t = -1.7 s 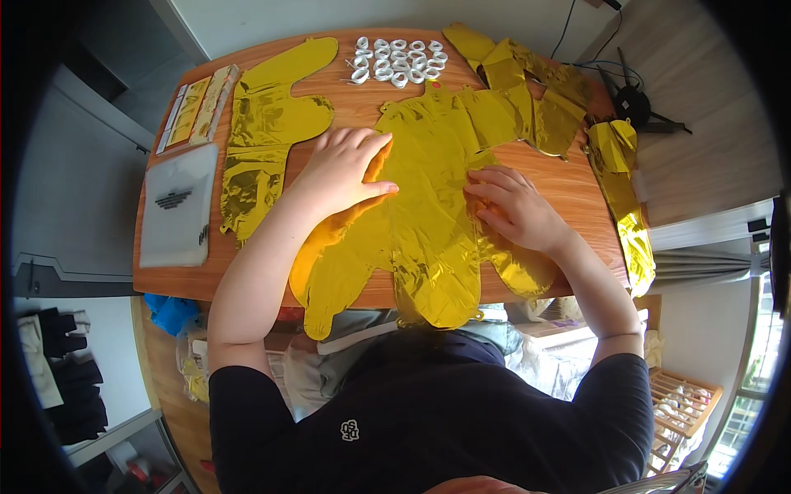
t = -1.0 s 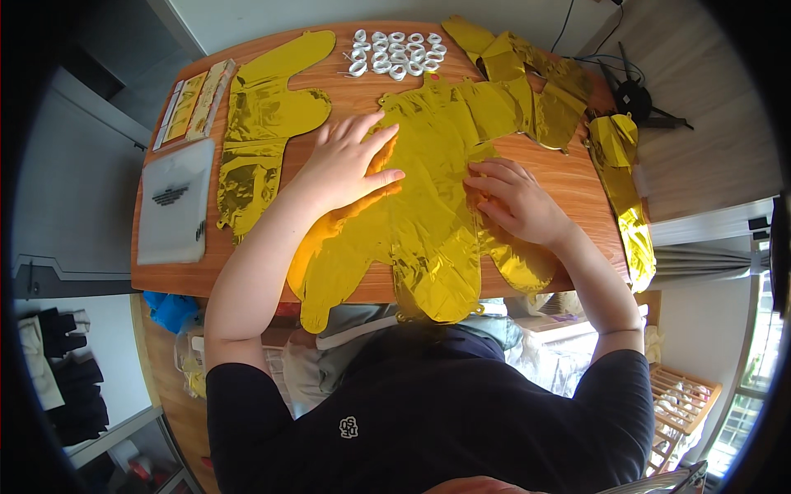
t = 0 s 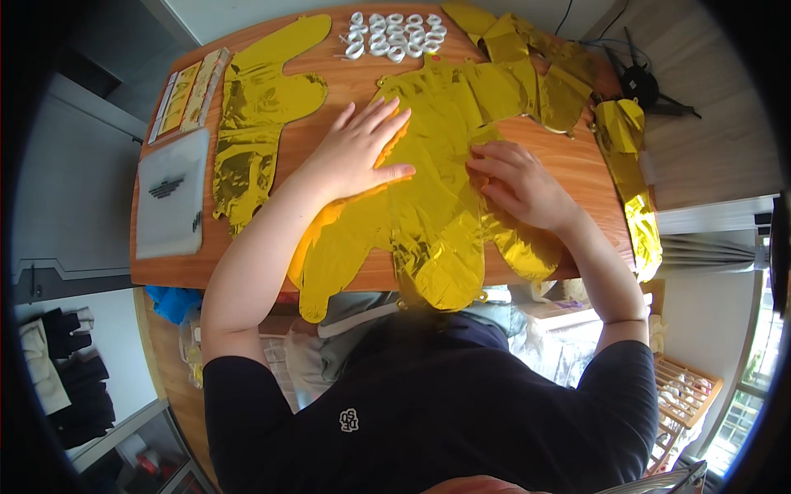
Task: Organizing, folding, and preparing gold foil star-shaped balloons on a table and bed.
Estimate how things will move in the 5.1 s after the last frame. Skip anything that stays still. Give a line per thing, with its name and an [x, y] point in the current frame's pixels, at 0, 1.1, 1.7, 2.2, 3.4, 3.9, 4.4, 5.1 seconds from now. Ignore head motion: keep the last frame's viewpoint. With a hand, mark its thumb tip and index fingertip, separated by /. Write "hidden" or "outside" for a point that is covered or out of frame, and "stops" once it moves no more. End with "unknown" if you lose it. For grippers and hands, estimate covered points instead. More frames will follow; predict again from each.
right hand: [493, 188]/[477, 162] [473, 83]/[473, 59] [491, 74]/[486, 58] [433, 62]/[423, 69] [434, 97]/[429, 72] [428, 101]/[425, 72] [425, 105]/[424, 72] [429, 108]/[427, 75]

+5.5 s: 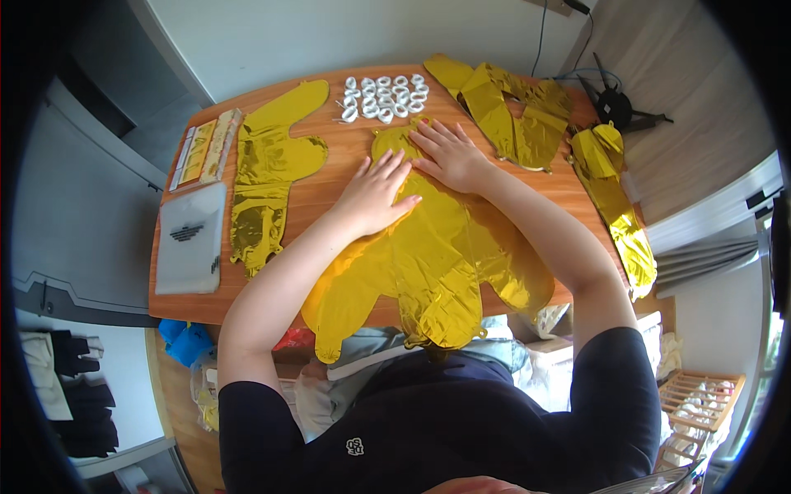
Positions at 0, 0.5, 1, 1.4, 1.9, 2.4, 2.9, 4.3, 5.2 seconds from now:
gold foil balloon stack: [429, 226] [435, 227] [433, 228] [433, 230] [427, 229] [432, 228] [429, 230] [419, 232] [407, 231]
left hand: [417, 201]/[407, 159] [419, 199]/[409, 158] [417, 196]/[407, 155] [419, 194]/[409, 152] [420, 196]/[409, 154] [422, 196]/[410, 156] [422, 198]/[411, 156] [395, 139]/[403, 127] [430, 144]/[431, 136]

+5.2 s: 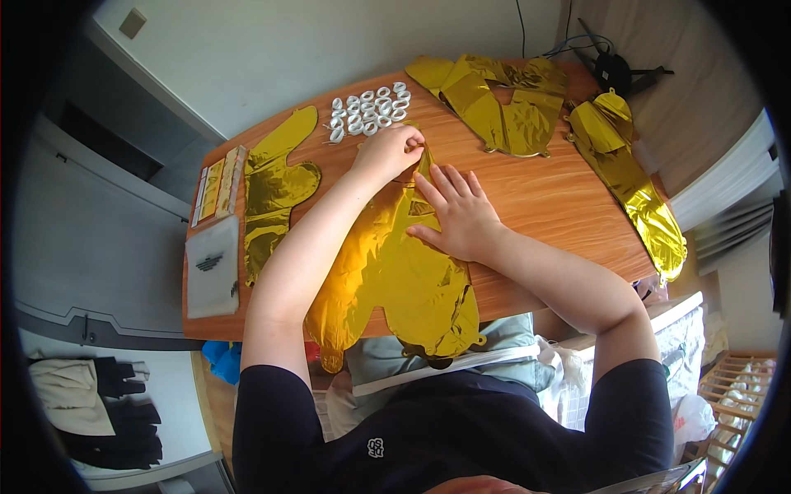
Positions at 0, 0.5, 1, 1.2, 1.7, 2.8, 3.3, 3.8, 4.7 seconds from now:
left hand: [420, 150]/[421, 142] [416, 149]/[422, 142] [431, 162]/[422, 142] [430, 162]/[423, 140] [407, 158]/[406, 129] [390, 228]/[393, 188] [449, 282]/[459, 270] [454, 302]/[470, 282] [399, 311]/[417, 285]

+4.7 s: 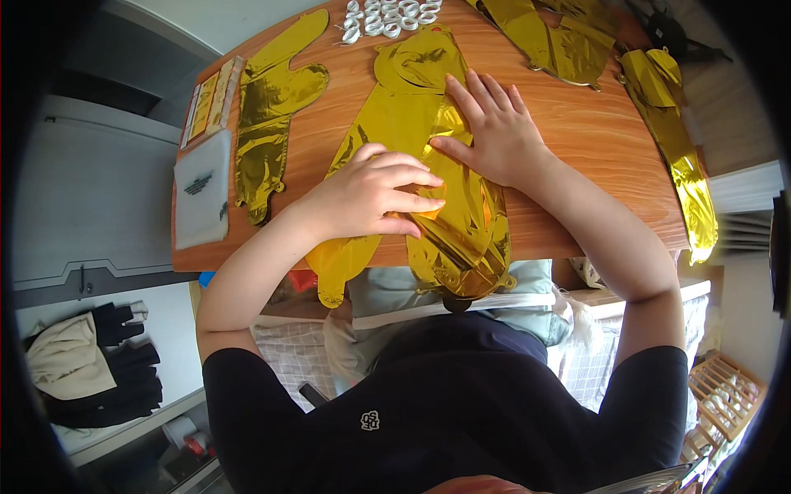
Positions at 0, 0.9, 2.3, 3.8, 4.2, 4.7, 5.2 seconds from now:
left hand: [414, 237]/[439, 208] [406, 205]/[433, 208] [444, 320]/[473, 237] [435, 329]/[469, 251] [433, 321]/[471, 251] stops

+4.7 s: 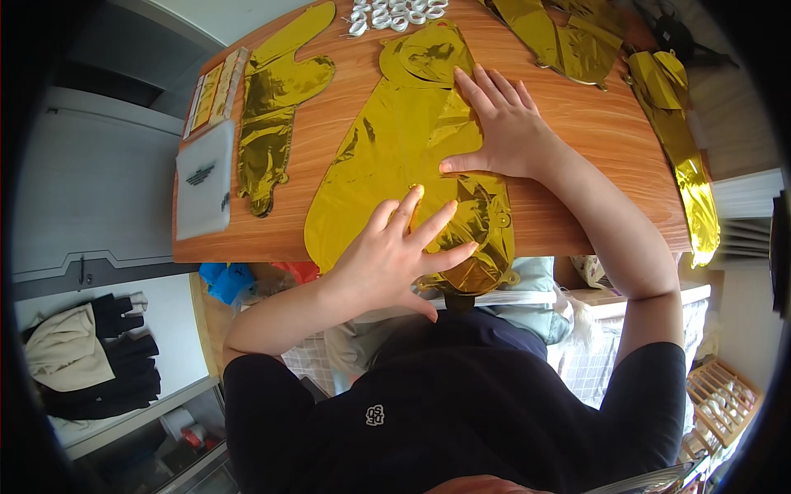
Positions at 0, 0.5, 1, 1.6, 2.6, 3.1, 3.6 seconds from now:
gold foil balloon stack: [425, 161] [424, 160] [424, 161] [423, 161] [444, 158] stops
left hand: [433, 312]/[474, 246] [432, 310]/[475, 245] [439, 301]/[445, 220] [321, 237]/[298, 214] [428, 153]/[445, 108] [420, 174]/[431, 108] [426, 178]/[426, 114]

